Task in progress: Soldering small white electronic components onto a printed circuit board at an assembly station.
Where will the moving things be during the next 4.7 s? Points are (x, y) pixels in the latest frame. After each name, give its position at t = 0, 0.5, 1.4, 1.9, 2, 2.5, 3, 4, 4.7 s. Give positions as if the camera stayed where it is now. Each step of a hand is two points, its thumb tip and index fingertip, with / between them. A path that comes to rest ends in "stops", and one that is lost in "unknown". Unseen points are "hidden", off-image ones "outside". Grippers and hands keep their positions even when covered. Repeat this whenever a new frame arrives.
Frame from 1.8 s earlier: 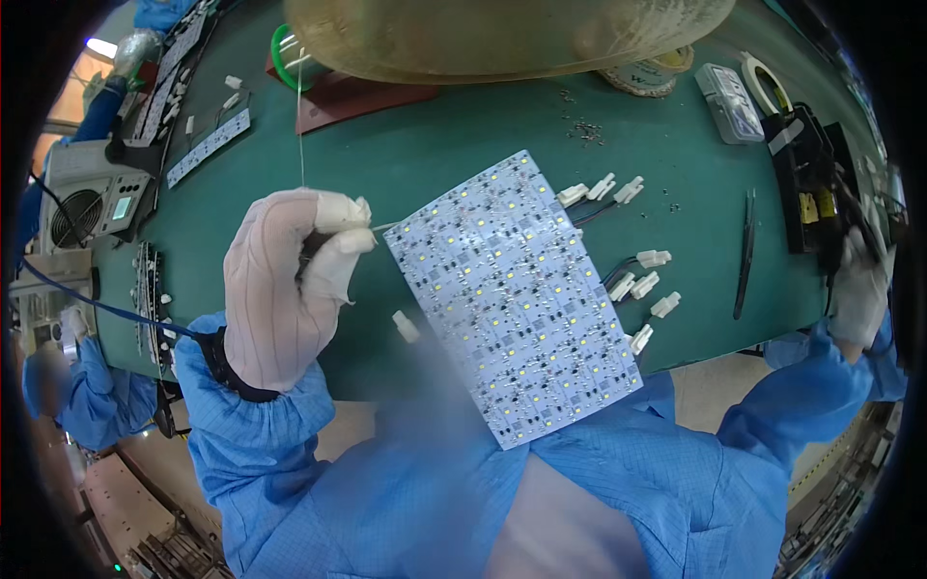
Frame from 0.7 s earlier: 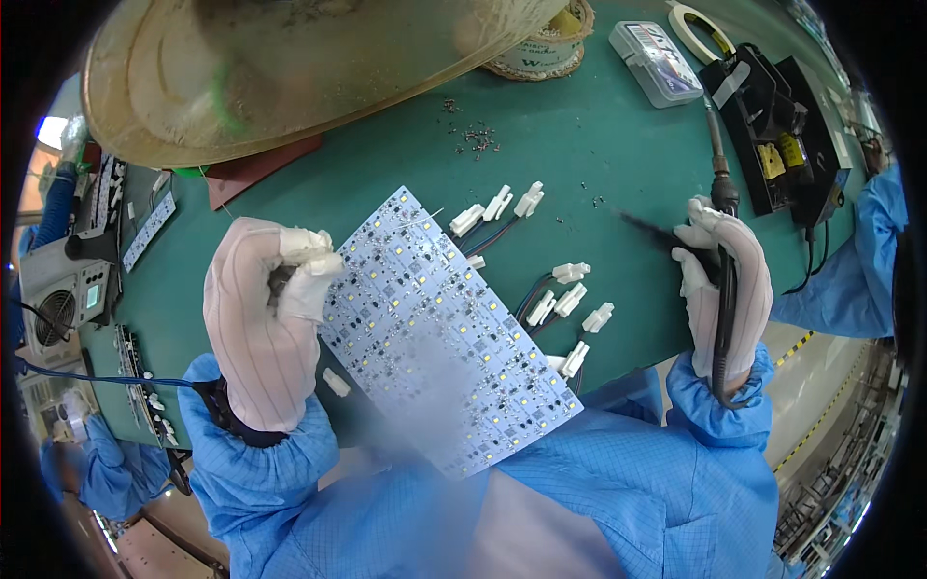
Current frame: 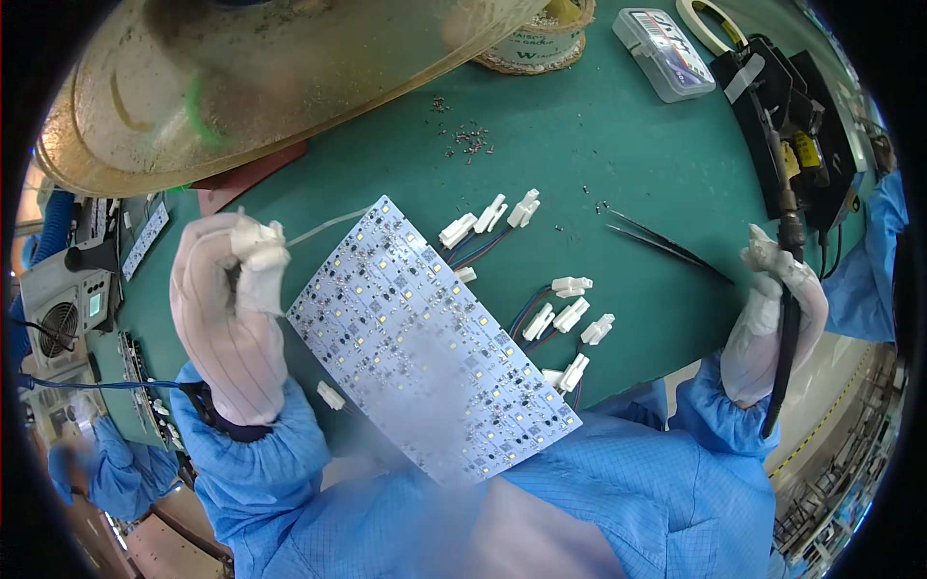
soldering iron: (791, 232) (811, 228) (806, 237) (804, 238) (806, 241) (805, 246) (798, 251) (806, 225) (799, 223)
black tweezers: (674, 248) (615, 261) (470, 296) (486, 205) (501, 207) (507, 208) (495, 205) (258, 387) (314, 237)
thin solder wire: (293, 242) (301, 268) stops
tiny electronic component: hidden hidden hidden (583, 192) (583, 192) (583, 192) (587, 189) (370, 329) (450, 266)
left hand: (271, 252)/(258, 238) (698, 312)/(702, 271) (512, 292)/(514, 264) (533, 222)/(537, 179) (544, 222)/(548, 181) (541, 225)/(548, 185) (535, 221)/(535, 182) (326, 379)/(279, 358) (404, 284)/(399, 239)
right hand: (772, 285)/(781, 266) (804, 268)/(798, 235) (794, 326)/(804, 259) (804, 318)/(807, 269) (805, 318)/(809, 275) (787, 323)/(803, 297) (796, 309)/(798, 255) (810, 298)/(812, 236) (812, 285)/(805, 241)

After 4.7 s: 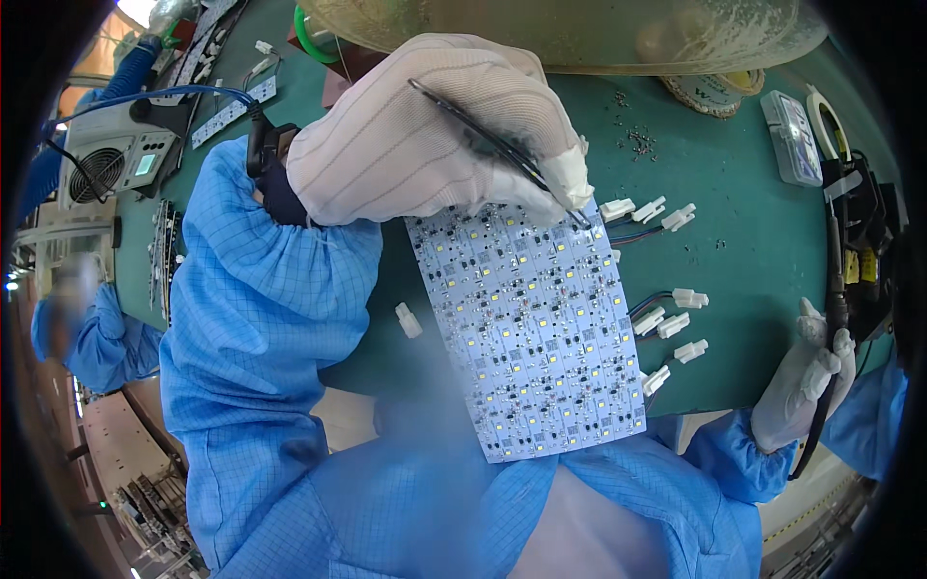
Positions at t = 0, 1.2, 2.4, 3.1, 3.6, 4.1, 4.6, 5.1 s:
soldering iron: (837, 311) (833, 308) (828, 314) (830, 310) (828, 311) (792, 156) (813, 259) (715, 243)
black tweezers: (500, 148) (411, 250) (430, 189) (466, 155) (440, 154) (278, 179) (395, 117) (406, 184)
thin solder wire: (415, 185) (415, 185) (415, 185) (415, 185) (415, 185) (415, 185) (446, 126) (481, 189)
tiny electronic component: (587, 227) hidden hidden (568, 217) hidden hidden hidden hidden
left hand: (542, 228)/(562, 185) (523, 288)/(508, 242) (511, 227)/(516, 178) (522, 237)/(541, 197) (507, 251)/(528, 196) (319, 153)/(359, 140) (420, 145)/(414, 134) (448, 190)/(437, 172)
right hand: (832, 367)/(837, 328) (813, 385)/(819, 353) (814, 383)/(815, 356) (807, 388)/(815, 352) (821, 370)/(815, 342) (809, 182)/(796, 151) (886, 297)/(847, 261) (793, 252)/(747, 241)

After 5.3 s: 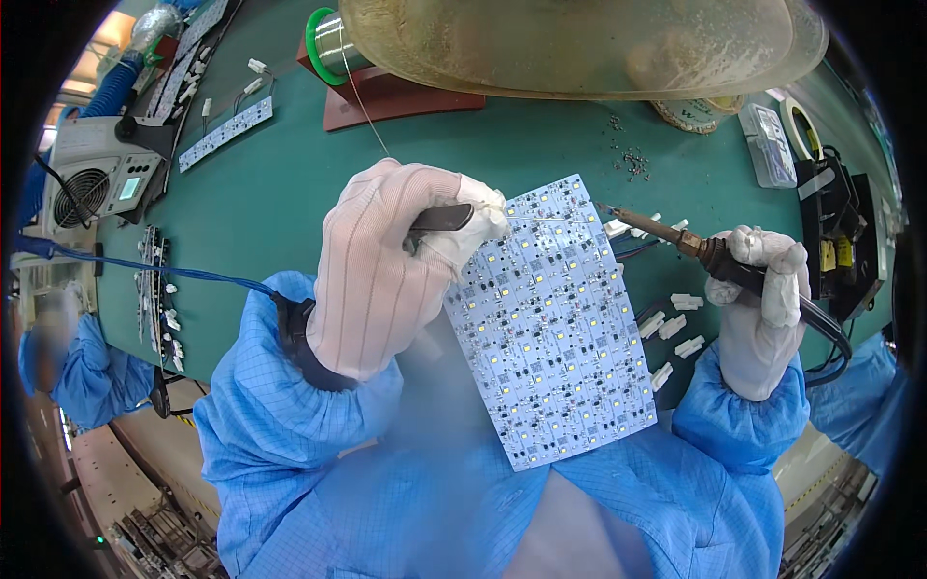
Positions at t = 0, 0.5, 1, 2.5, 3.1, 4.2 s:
soldering iron: (713, 255) (710, 257) (716, 287) (697, 282) (694, 286) (693, 293)
black tweezers: (435, 220) (432, 215) (446, 234) (463, 251) stops
thin solder wire: (514, 216) (510, 215) (517, 232) (529, 241) stops
left hand: (477, 220)/(466, 202) (473, 216)/(463, 199) (479, 234)/(476, 219) (486, 249)/(488, 230) stops
right hand: (784, 251)/(742, 244) (787, 251)/(739, 248) (808, 293)/(741, 282) (763, 287)/(721, 284) (761, 292)/(720, 282) (766, 315)/(714, 296)

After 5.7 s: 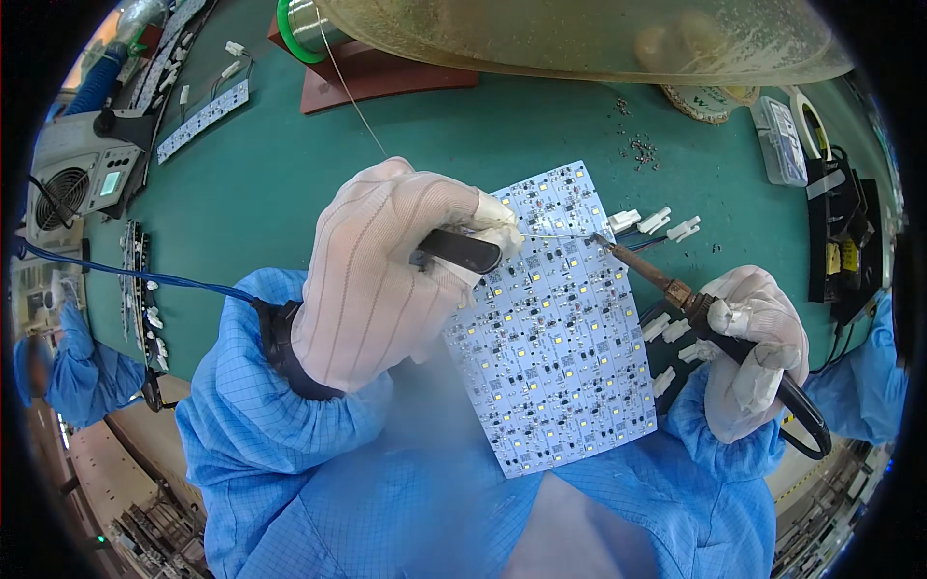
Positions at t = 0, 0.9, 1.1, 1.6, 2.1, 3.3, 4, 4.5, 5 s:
soldering iron: (700, 310) (699, 312) (699, 312) (700, 314) (698, 315) (699, 317) (697, 314) (793, 280) (836, 216)
left hand: (478, 242)/(484, 225) (480, 257)/(486, 231) (483, 254)/(489, 231) (487, 254)/(492, 233) (478, 252)/(489, 231) (484, 245)/(488, 226) (492, 258)/(491, 233) (474, 243)/(479, 218) (482, 236)/(485, 221)
right hand: (789, 371)/(705, 316) (787, 381)/(712, 317) (789, 382)/(711, 316) (782, 385)/(708, 312) (783, 383)/(713, 321) (778, 377)/(715, 321) (775, 386)/(714, 318) (826, 321)/(822, 278) (839, 244)/(857, 220)

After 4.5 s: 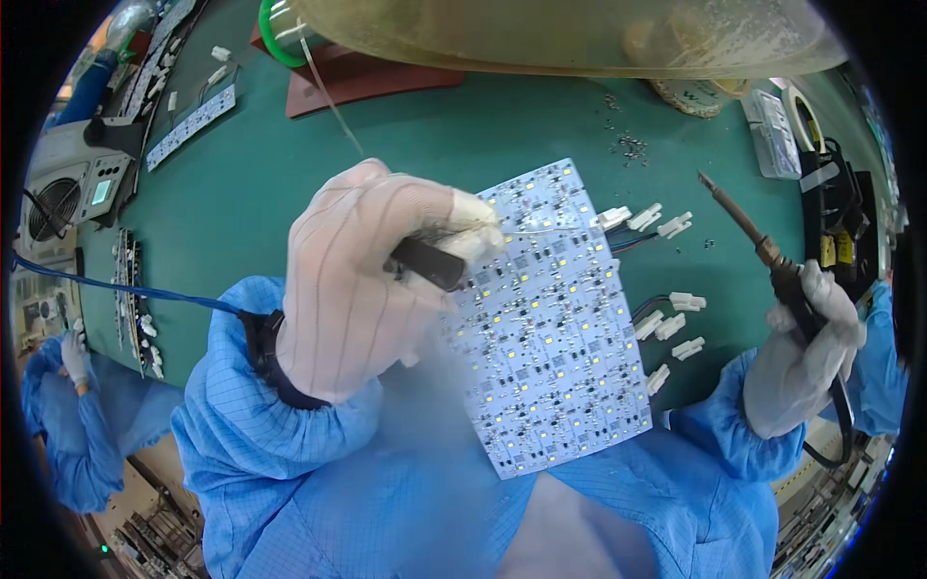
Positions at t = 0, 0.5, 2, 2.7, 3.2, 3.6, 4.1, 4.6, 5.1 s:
soldering iron: (785, 275) (829, 209) (817, 215) (803, 291) (800, 288) (798, 293) (814, 309) (810, 315) (808, 314)
black tweezers: (424, 261) (449, 255) (348, 262) (331, 265) (248, 386) (243, 410) (626, 223) (607, 230) (608, 226)
thin solder wire: (511, 233) (519, 240) (454, 231) (397, 239) (363, 244) stops
left hand: (461, 246)/(465, 221) (469, 238)/(471, 223) (406, 229)/(394, 212) (376, 262)/(360, 234) (266, 374)/(289, 350) (310, 396)/(293, 368) (669, 277)/(690, 247) (640, 267)/(665, 231) unknown
right hand: (820, 316)/(815, 273) (832, 237)/(850, 213) (827, 228)/(840, 188) (814, 339)/(826, 293) (814, 337)/(817, 294) (821, 347)/(818, 296) (832, 368)/(834, 314) stops

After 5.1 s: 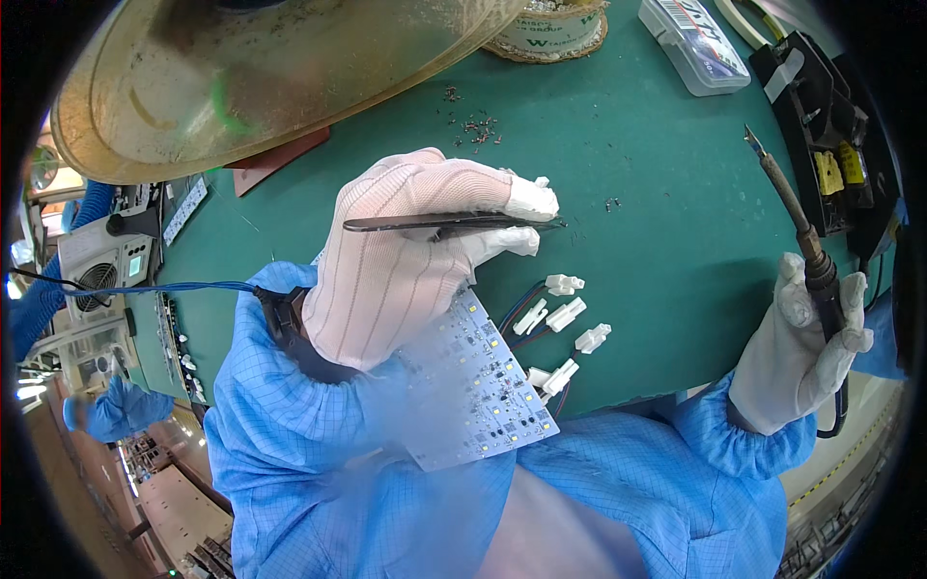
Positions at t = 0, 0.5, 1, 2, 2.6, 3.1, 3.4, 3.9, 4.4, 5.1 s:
soldering iron: (820, 272) (821, 275) (833, 270) (816, 265) (810, 268) (812, 124) (824, 259) (662, 299) (667, 306) (620, 387)
black tweezers: (455, 223) (458, 219) (209, 334) (379, 213) (293, 248) (360, 274) (330, 284) (358, 278) (365, 273) (379, 293)
thin solder wire: (288, 283) (288, 283) (288, 283) (288, 283) (288, 283) (288, 283) (403, 266) (418, 264) (424, 264) (450, 278)
tiny electronic component: (563, 224) (568, 224) (379, 272) (515, 267) hidden hidden hidden hidden hidden hidden
right hand: (855, 352)/(851, 271) (856, 355)/(851, 274) (859, 343)/(851, 268) (854, 353)/(850, 275) (848, 346)/(848, 273) (836, 161)/(821, 107) (887, 355)/(845, 281) (794, 356)/(688, 310) (793, 380)/(690, 322) (684, 503)/(648, 389)

